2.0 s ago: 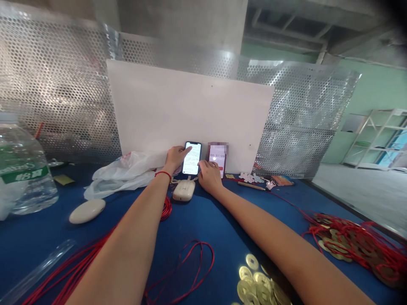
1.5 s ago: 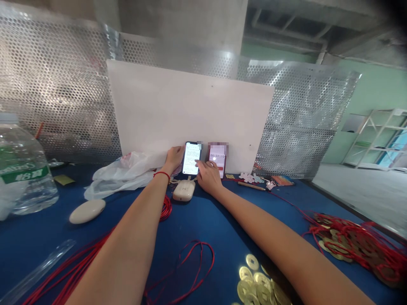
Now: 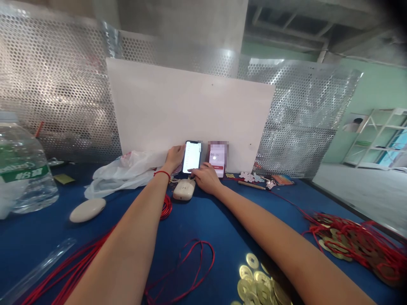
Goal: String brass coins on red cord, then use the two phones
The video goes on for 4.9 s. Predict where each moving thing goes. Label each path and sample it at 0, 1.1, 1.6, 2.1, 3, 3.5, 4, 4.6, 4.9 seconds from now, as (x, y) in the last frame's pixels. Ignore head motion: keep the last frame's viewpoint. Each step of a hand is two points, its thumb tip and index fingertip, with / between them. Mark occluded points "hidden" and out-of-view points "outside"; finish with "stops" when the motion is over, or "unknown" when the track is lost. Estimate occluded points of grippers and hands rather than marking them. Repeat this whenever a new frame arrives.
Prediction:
cream power bank: (184, 190) (184, 190) (184, 190) (184, 190) (184, 190) (184, 190) (184, 190) (183, 191) (186, 175)
left hand: (186, 145)/(186, 155) (186, 144)/(186, 155) (186, 144)/(185, 155) (193, 150)/(185, 158) (193, 145)/(187, 152) (188, 141)/(190, 154) unknown
right hand: (196, 175)/(190, 176) (196, 176)/(190, 177) (199, 174)/(192, 168) (201, 171)/(194, 165) (202, 172)/(197, 170) (203, 172)/(195, 162) (204, 171)/(198, 168) (182, 205)/(176, 183) (185, 176)/(185, 168)

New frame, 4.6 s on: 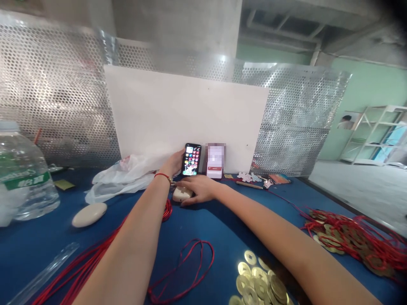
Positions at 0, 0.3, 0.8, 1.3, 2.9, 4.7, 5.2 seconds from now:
cream power bank: (182, 193) (185, 178) (186, 178) (184, 183) (181, 194) stops
left hand: (188, 148)/(193, 152) (188, 149)/(189, 154) (191, 149)/(190, 153) (191, 150)/(191, 152) (183, 147)/(182, 154) (191, 151)/(188, 153) (184, 146)/(185, 154)
right hand: (182, 207)/(175, 186) (184, 178)/(184, 171) (188, 172)/(186, 169) (183, 186)/(184, 181) (195, 179)/(189, 178) (199, 177)/(193, 177) (199, 177)/(193, 177)

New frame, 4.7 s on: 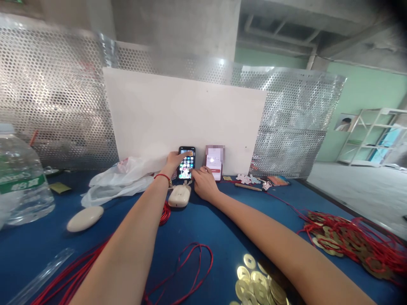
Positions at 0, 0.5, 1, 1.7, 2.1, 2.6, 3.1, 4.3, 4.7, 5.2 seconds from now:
left hand: (190, 152)/(186, 155) (182, 148)/(184, 156) (182, 149)/(184, 154) (181, 149)/(185, 154) (183, 149)/(185, 155) (184, 151)/(185, 156) (184, 151)/(185, 155) (188, 159)/(187, 155) (187, 155)/(186, 156) (187, 153)/(187, 155)
right hand: (198, 180)/(192, 179) (198, 179)/(191, 179) (195, 180)/(190, 182) (193, 182)/(187, 184) (194, 180)/(186, 176) (197, 179)/(192, 165) (195, 180)/(191, 172) (195, 180)/(190, 176) (195, 180)/(190, 172) (197, 180)/(192, 182)

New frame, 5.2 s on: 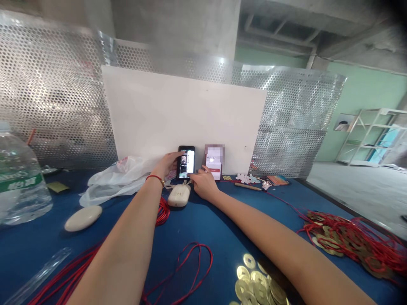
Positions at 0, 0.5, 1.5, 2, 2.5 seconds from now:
left hand: (187, 152)/(186, 155) (186, 152)/(186, 155) (189, 162)/(187, 157) (189, 156)/(187, 155) (188, 158)/(187, 155)

